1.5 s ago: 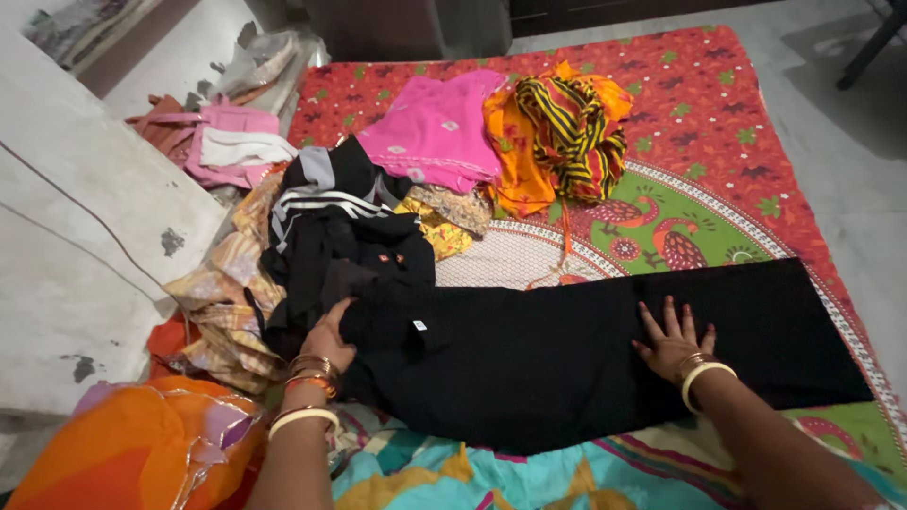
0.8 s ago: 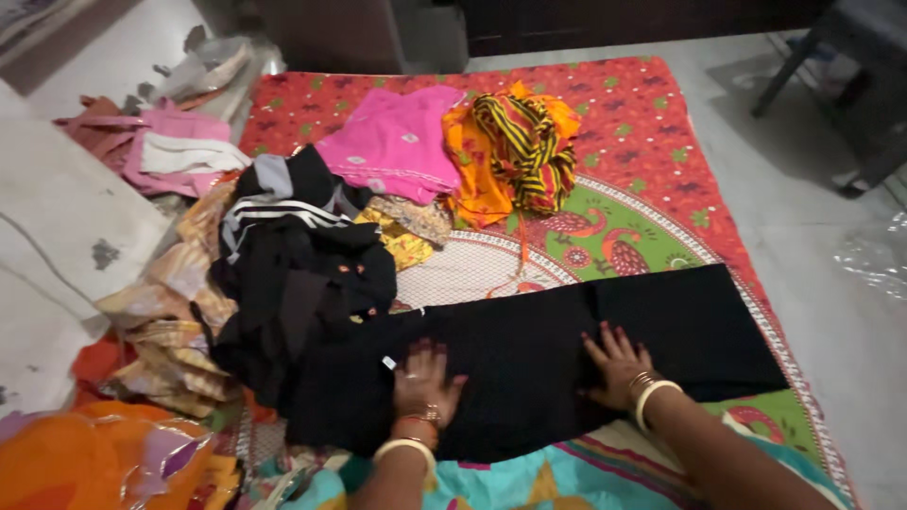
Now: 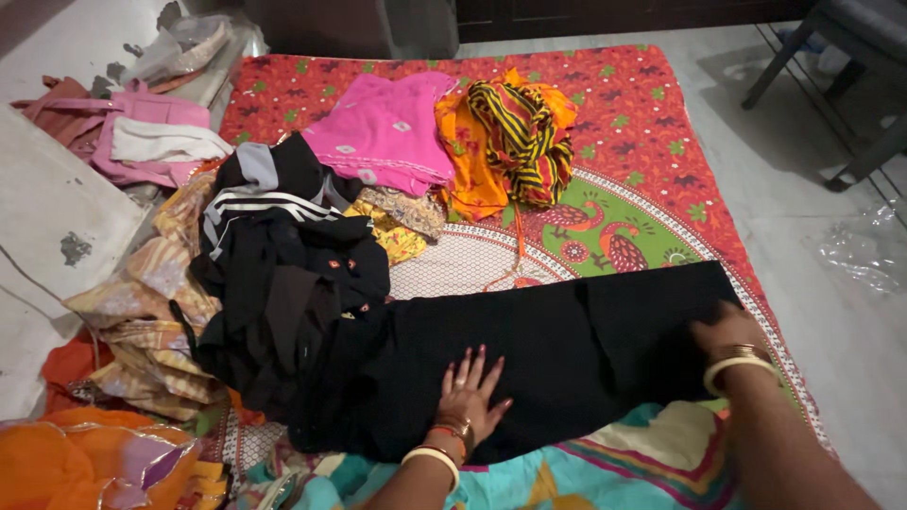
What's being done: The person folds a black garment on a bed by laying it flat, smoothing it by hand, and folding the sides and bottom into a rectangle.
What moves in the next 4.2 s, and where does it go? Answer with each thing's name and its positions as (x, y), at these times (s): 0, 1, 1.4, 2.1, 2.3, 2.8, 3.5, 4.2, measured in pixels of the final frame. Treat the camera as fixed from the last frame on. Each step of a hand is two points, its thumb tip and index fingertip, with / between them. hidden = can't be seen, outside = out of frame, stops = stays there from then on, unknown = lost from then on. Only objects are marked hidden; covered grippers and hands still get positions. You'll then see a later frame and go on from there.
black trousers with a white tag: (531, 361) (463, 367) (482, 369) (540, 368) (542, 370) (548, 357) (564, 354) (538, 358)
left hand: (509, 404)/(500, 357) (436, 360)/(424, 340) (450, 365)/(418, 331) (531, 366)/(513, 310) (537, 353)/(518, 299) (539, 359)/(541, 319) (574, 354)/(586, 308) (580, 376)/(581, 316)
right hand: (687, 323)/(712, 303) (500, 383)/(499, 347) (576, 333)/(577, 331) (591, 338)/(615, 296) (596, 327)/(622, 289) (543, 455)/(532, 453) (593, 367)/(599, 350) (632, 330)/(661, 297)

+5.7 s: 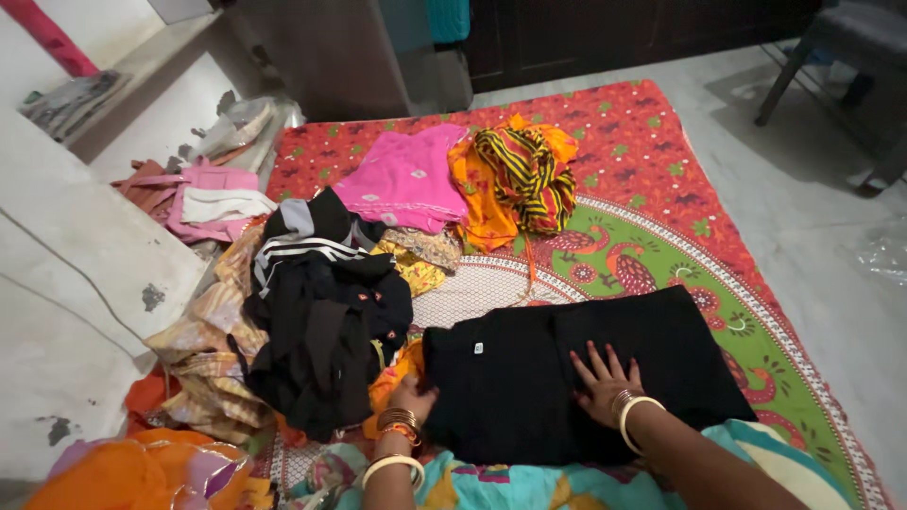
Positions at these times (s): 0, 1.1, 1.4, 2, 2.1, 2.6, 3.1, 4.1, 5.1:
black trousers with a white tag: (567, 380) (631, 362) (627, 360) (561, 354) (557, 353) (561, 370) (563, 366) (554, 373) (554, 364)
left hand: (438, 387)/(420, 378) (570, 386)/(563, 388) (592, 388)/(555, 382) (497, 368)/(471, 333) (538, 396)/(518, 350) (558, 428)/(546, 392) (467, 414)/(464, 401) (461, 405)/(461, 400) (511, 406)/(490, 358)
right hand: (576, 397)/(574, 353) (707, 339)/(721, 332) (715, 351)/(736, 355) (628, 380)/(648, 379) (623, 368)/(630, 350) (576, 366)/(577, 326) (567, 369)/(568, 331) (530, 283)/(544, 271) (538, 340)/(544, 302)

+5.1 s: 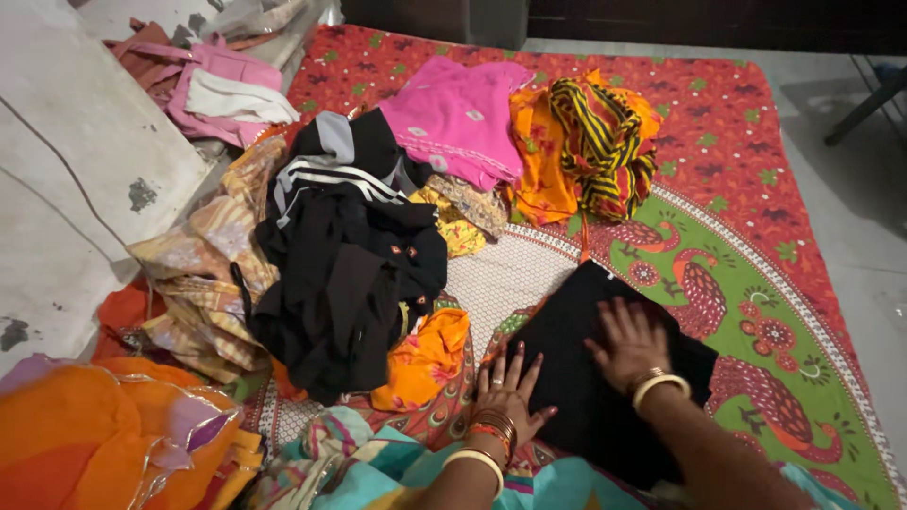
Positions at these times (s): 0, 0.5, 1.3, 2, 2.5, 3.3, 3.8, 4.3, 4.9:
black trousers with a white tag: (602, 371) (606, 362) (613, 318) (588, 350) (587, 351) (586, 365) (587, 357) (598, 358) (612, 360)
left hand: (553, 410)/(537, 351) (554, 406)/(535, 345) (505, 343)/(518, 338) (527, 369)/(508, 367) (563, 387)/(546, 333) (595, 326)/(574, 282) (579, 345)/(566, 303) (643, 445)/(627, 374) (609, 434)/(606, 375)
right hand: (590, 341)/(606, 300) (686, 351)/(700, 365) (578, 392)/(566, 345) (667, 407)/(660, 376) (670, 364)/(680, 349) (701, 303)/(694, 296) (642, 353)/(669, 320) (668, 434)/(673, 430) (668, 429)/(680, 420)

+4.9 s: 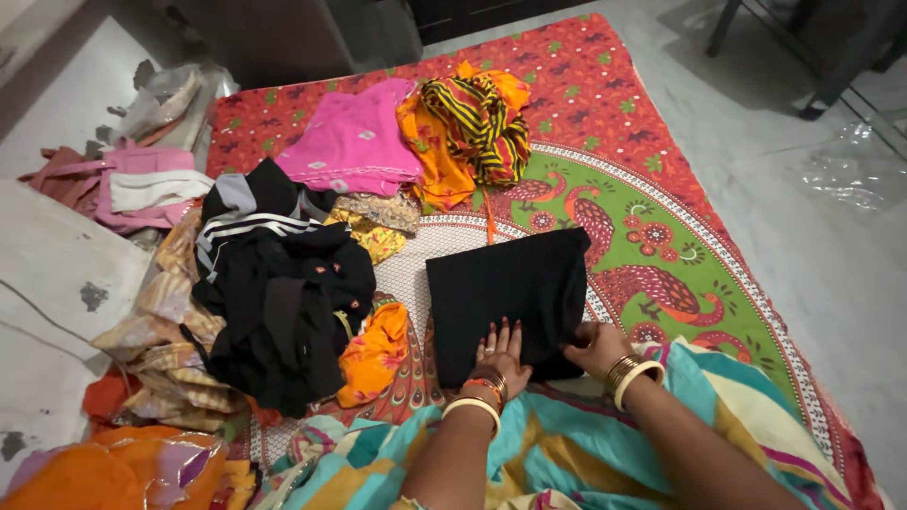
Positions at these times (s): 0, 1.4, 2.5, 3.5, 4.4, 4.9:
black trousers with a white tag: (507, 305) (509, 307) (508, 307) (514, 305) (66, 461) outside
left hand: (530, 367)/(516, 320) (515, 354)/(516, 328) (510, 357)/(488, 324) (465, 330)/(442, 321) outside outside
right hand: (566, 345)/(578, 334) (565, 334)/(571, 320) (558, 318)/(587, 285) (543, 311)/(552, 284) (114, 400)/(122, 363) (51, 477)/(15, 444)

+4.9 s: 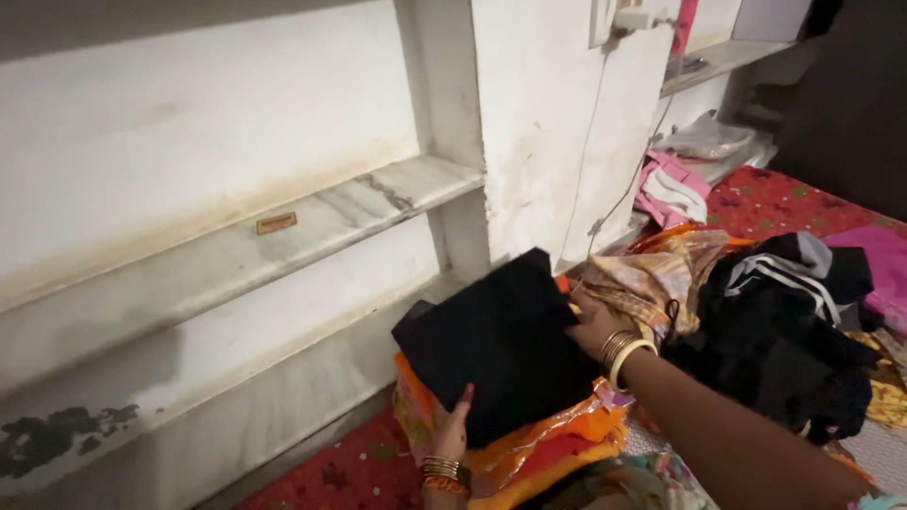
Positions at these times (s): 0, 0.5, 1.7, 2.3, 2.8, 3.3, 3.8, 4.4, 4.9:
black trousers with a white tag: (496, 347) (499, 348) (513, 355) stops
dark brown-black garment: (787, 375) (787, 375) (787, 375) (736, 379) (750, 383) (819, 406) outside outside outside
left hand: (470, 389)/(441, 378) (491, 342)/(446, 312) (486, 357)/(463, 332) (643, 362)/(615, 320) (719, 408)/(662, 366) outside outside outside outside
right hand: (565, 331)/(565, 295) (512, 376)/(510, 327) (721, 414)/(702, 340) (731, 408)/(725, 358) (777, 442)/(782, 435) (885, 475)/(890, 452) outside outside unknown

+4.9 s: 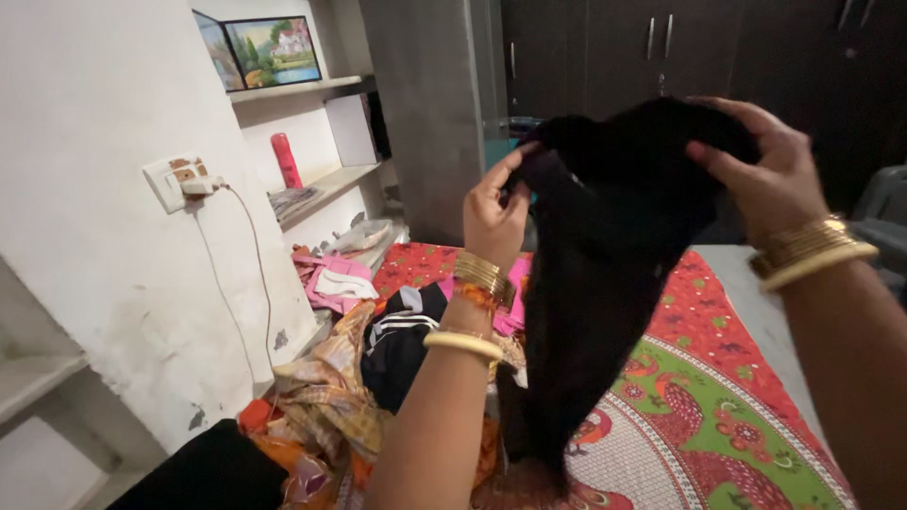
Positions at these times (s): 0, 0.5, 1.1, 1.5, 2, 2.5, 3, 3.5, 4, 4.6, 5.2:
dark brown-black garment: (609, 241) (572, 440) (552, 458) (537, 442) (540, 443) (538, 436) (537, 438) (515, 433) (509, 422) (450, 435) (535, 492)
left hand: (521, 189)/(526, 158) (512, 406)/(507, 381) (567, 496)/(564, 481) (549, 481)/(545, 472) (543, 472)/(536, 469) (535, 469)/(520, 446) (516, 457)/(504, 437) (473, 396)/(464, 387) (467, 386)/(457, 375) (357, 372)/(340, 363) (539, 426)/(512, 374)
right hand: (704, 162)/(703, 117) (622, 406)/(619, 396) (579, 448)/(578, 443) (572, 460)/(564, 448) (566, 476)/(556, 456) (557, 495)/(547, 464) (558, 509)/(555, 465) (574, 487)/(570, 469) (557, 492)/(550, 449) (595, 470)/(587, 468) (549, 436)/(547, 432)

